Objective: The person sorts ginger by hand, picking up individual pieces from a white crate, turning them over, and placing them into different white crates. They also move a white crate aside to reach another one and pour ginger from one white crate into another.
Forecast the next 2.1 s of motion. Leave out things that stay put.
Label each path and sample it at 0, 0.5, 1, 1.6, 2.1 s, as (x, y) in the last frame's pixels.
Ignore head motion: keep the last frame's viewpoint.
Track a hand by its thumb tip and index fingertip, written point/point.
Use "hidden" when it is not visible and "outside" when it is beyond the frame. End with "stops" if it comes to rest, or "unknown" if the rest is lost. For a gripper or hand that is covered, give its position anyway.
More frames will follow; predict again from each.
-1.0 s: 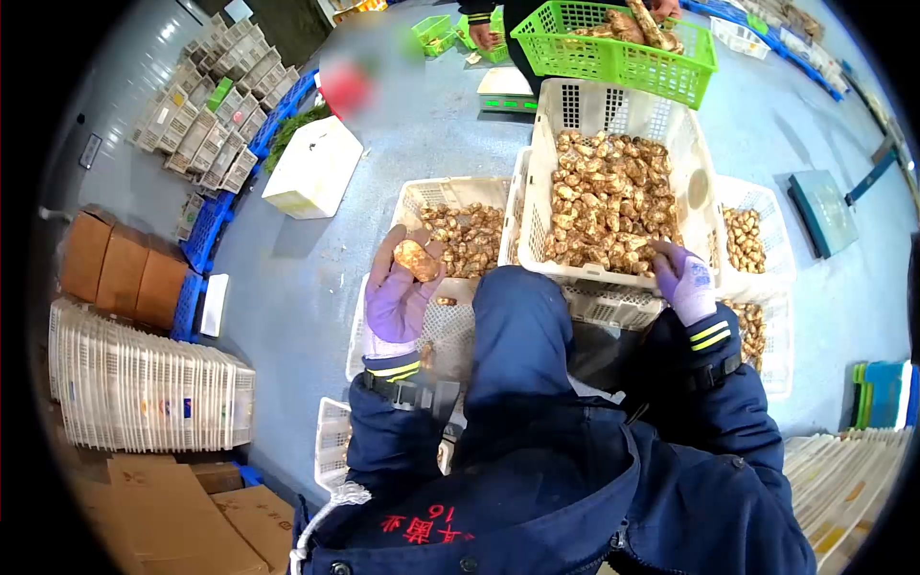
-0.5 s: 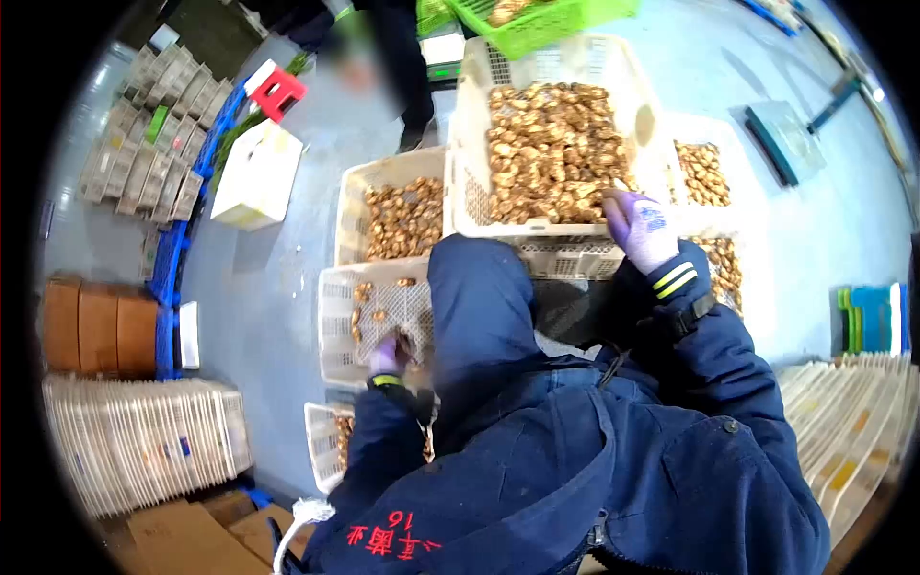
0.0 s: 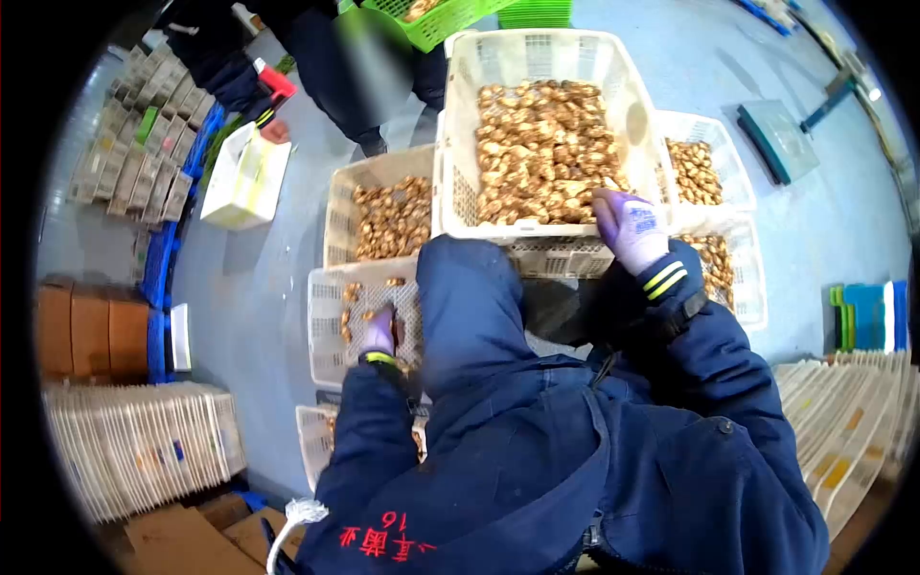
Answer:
left hand: (392, 310)/(395, 310) (413, 322)/(419, 325) (435, 356)/(434, 352) stops

